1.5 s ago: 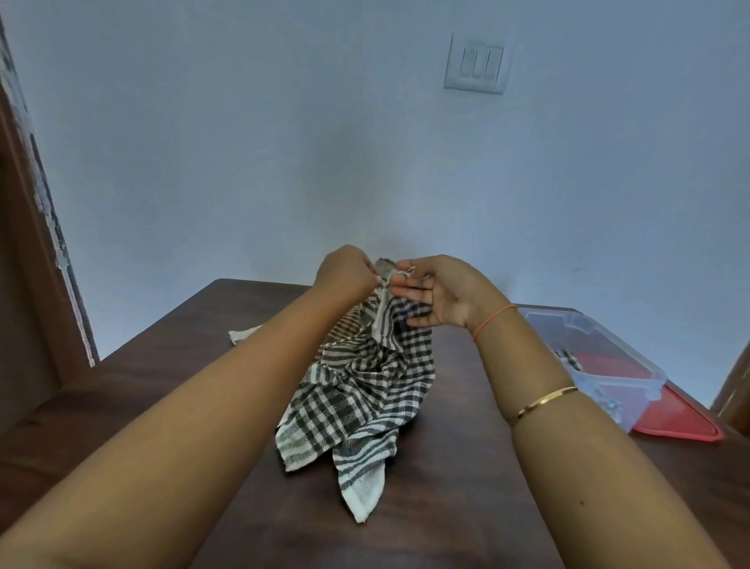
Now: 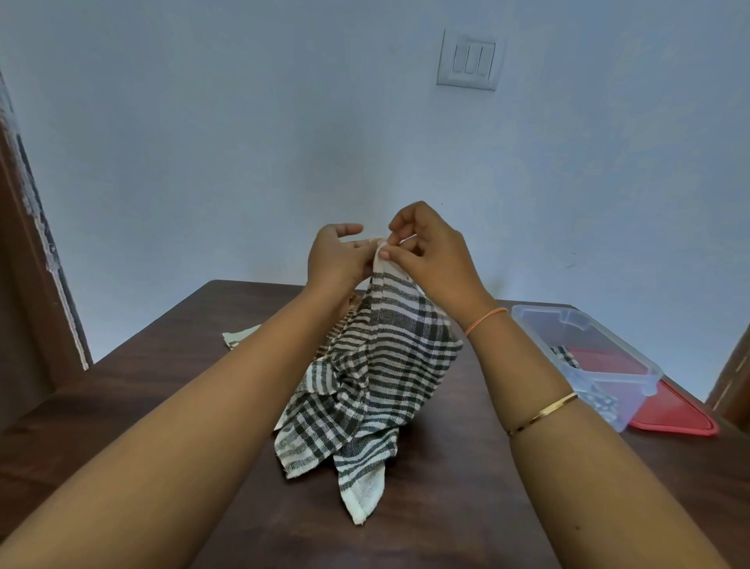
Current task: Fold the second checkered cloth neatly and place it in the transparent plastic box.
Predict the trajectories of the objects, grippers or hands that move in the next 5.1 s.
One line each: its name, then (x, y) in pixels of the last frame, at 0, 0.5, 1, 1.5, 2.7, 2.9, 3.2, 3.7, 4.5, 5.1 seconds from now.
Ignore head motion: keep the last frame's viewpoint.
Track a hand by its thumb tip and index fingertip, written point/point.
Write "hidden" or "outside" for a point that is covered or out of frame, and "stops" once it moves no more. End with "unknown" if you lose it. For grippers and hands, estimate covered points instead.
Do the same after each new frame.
black and white checkered cloth: (377, 370) (377, 371) (346, 346) (350, 343) (402, 265) (406, 235) (392, 233) (373, 262) (398, 234) (440, 298)
left hand: (383, 242)/(362, 230) (392, 241)/(395, 239) (293, 206)/(298, 204) (267, 214)/(273, 211) (273, 122)/(283, 121) (275, 81)/(283, 76) (264, 74)/(272, 65) (268, 86)/(275, 79) (285, 84)/(294, 72) (308, 132)/(314, 121)
right hand: (383, 248)/(393, 229) (389, 240)/(400, 229) (407, 300)/(444, 291) (452, 284)/(456, 297) (528, 144)/(551, 95) (506, 136)/(567, 76) (511, 145)/(517, 121) (490, 157)/(531, 172) (513, 132)/(529, 131) (555, 153)/(563, 146)

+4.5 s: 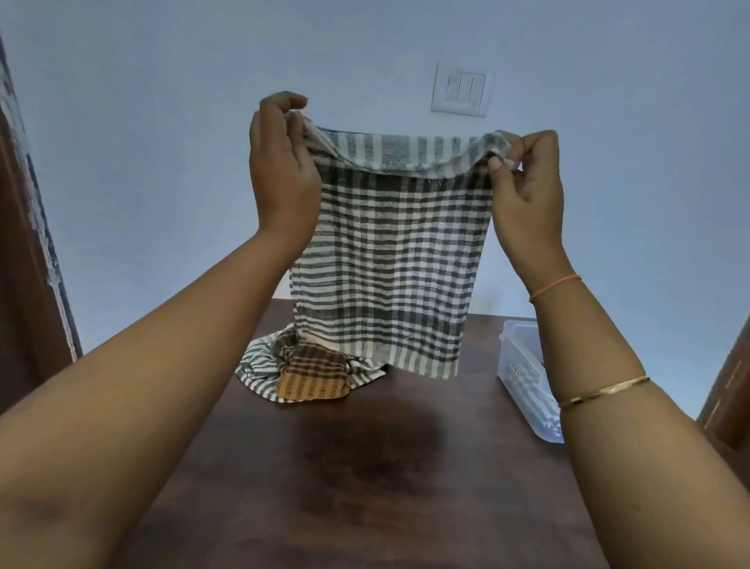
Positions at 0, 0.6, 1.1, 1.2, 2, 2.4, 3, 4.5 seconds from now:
black and white checkered cloth: (393, 252) (433, 313) (422, 243) (423, 275) (438, 465) (438, 489) (442, 504) (424, 362)
left hand: (289, 117)/(298, 105) (309, 157)/(315, 148) (316, 137)/(319, 126) (314, 162)/(320, 147) (342, 366)/(351, 351) (353, 403)/(352, 402) (366, 429)/(360, 422) (316, 266)/(318, 260)
right hand: (498, 161)/(512, 161) (538, 179)/(544, 174) (565, 179)/(581, 183) (564, 201)/(581, 208) (497, 358)/(495, 352) (513, 410)/(516, 422) (528, 418)/(524, 420) (521, 294)/(519, 294)

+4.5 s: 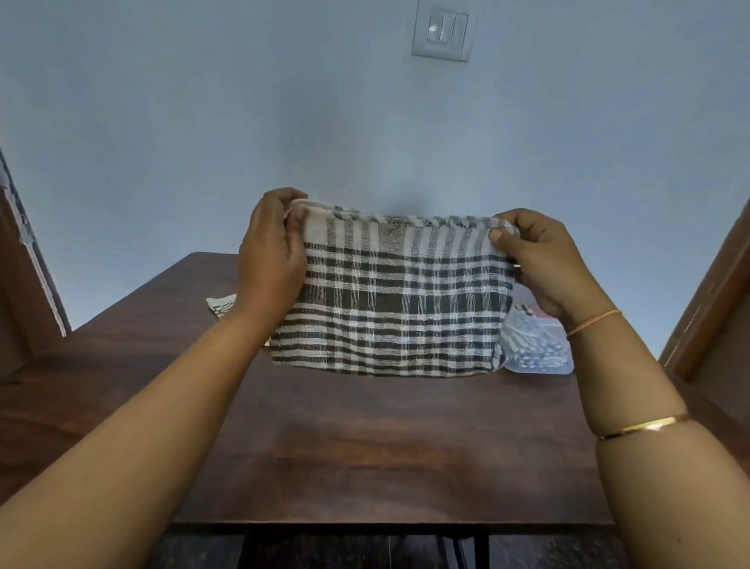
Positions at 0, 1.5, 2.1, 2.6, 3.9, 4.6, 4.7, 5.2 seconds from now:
black and white checkered cloth: (398, 296) (385, 398) (403, 410) (408, 433) (420, 397) (422, 410) (422, 408) (435, 397)
left hand: (292, 204)/(294, 199) (516, 451)/(520, 445) (438, 374)/(428, 360) (430, 350)/(427, 316) (378, 359)/(382, 357) (435, 389)/(398, 388) (443, 379)/(425, 361) (447, 411)/(422, 357)
right hand: (491, 231)/(487, 230) (466, 369)/(457, 349) (489, 416)/(506, 402) (476, 344)/(467, 344) (475, 365)/(481, 352) (460, 376)/(480, 377) (458, 381)/(482, 381) (452, 374)/(457, 367)

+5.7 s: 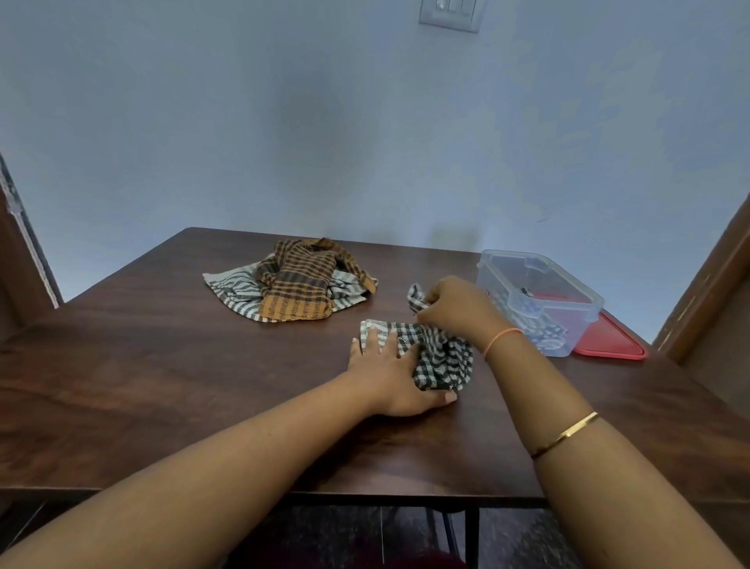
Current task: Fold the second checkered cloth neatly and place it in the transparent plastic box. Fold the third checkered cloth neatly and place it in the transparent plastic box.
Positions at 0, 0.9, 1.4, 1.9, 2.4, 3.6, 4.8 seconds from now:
black and white checkered cloth: (428, 352) (406, 352) (408, 354) (443, 294) (538, 260) (522, 289) (522, 289)
orange and black checkered cloth: (305, 278) (305, 278) (305, 278) (305, 278) (305, 278) (305, 278) (309, 259)
left hand: (454, 392)/(419, 335) (381, 341)/(386, 302) (386, 345)/(380, 326) (425, 279)/(416, 240) (522, 254)/(517, 242) (432, 272)/(421, 257) (306, 249)/(302, 254)
right hand: (419, 315)/(427, 313) (405, 323)/(394, 315) (392, 337)/(407, 307) (455, 268)/(473, 247) (545, 261)/(547, 242) (514, 245)/(506, 254) (321, 260)/(321, 264)

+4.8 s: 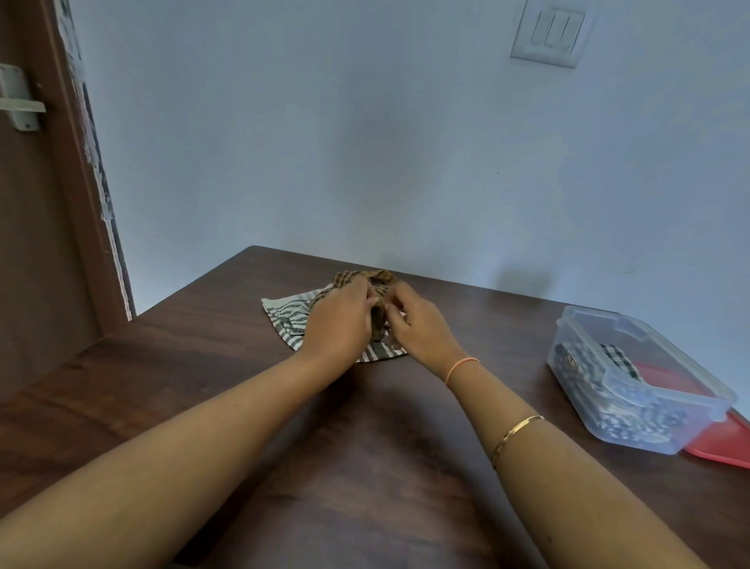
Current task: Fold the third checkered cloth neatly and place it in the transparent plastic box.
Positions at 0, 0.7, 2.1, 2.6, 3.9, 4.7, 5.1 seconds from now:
orange and black checkered cloth: (373, 299) (385, 288) (427, 321) (432, 336) (437, 294) (430, 333) (388, 316)
white and green striped cloth: (299, 319) (353, 377) (293, 317) stops
left hand: (373, 291)/(368, 295) (374, 280)/(365, 272) (356, 293)/(361, 272) (352, 262)/(351, 266) (353, 240)/(347, 252) (422, 248)/(429, 250) (313, 229)/(314, 209)
right hand: (387, 303)/(386, 307) (390, 265)/(375, 262) (513, 299)/(509, 286) (522, 302)/(512, 302) (525, 238)/(533, 224) (434, 293)/(428, 273) (464, 295)/(465, 313)

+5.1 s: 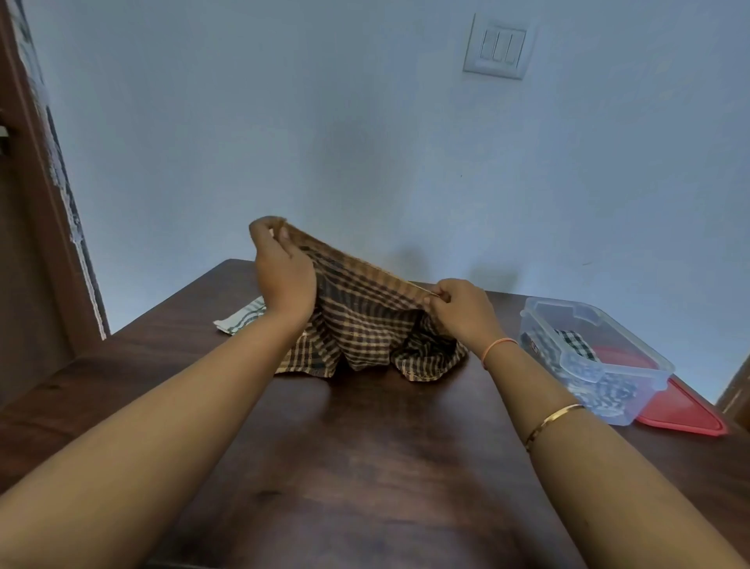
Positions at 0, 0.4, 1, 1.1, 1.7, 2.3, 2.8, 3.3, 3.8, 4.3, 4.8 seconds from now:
orange and black checkered cloth: (361, 317) (392, 337) (375, 304) (376, 304) (437, 267) (416, 393) (406, 394) (407, 391) (406, 393) (397, 389) (387, 342)
left hand: (282, 238)/(283, 219) (389, 278)/(390, 271) (309, 227)/(325, 222) (312, 229)/(332, 225) (451, 143)/(462, 139) (382, 305)/(359, 274) (373, 308)/(353, 293) (382, 304)/(364, 297) (385, 300)/(394, 302) (310, 239)/(317, 248) (280, 215)/(287, 223)
right hand: (431, 292)/(432, 310) (383, 264)/(390, 268) (449, 299)/(457, 305) (435, 285)/(441, 295) (461, 171)/(438, 165) (412, 316)/(398, 297) (400, 334)/(390, 312) (393, 302)/(389, 294) (387, 296)/(389, 303) (377, 393)/(388, 389) (449, 284)/(447, 271)

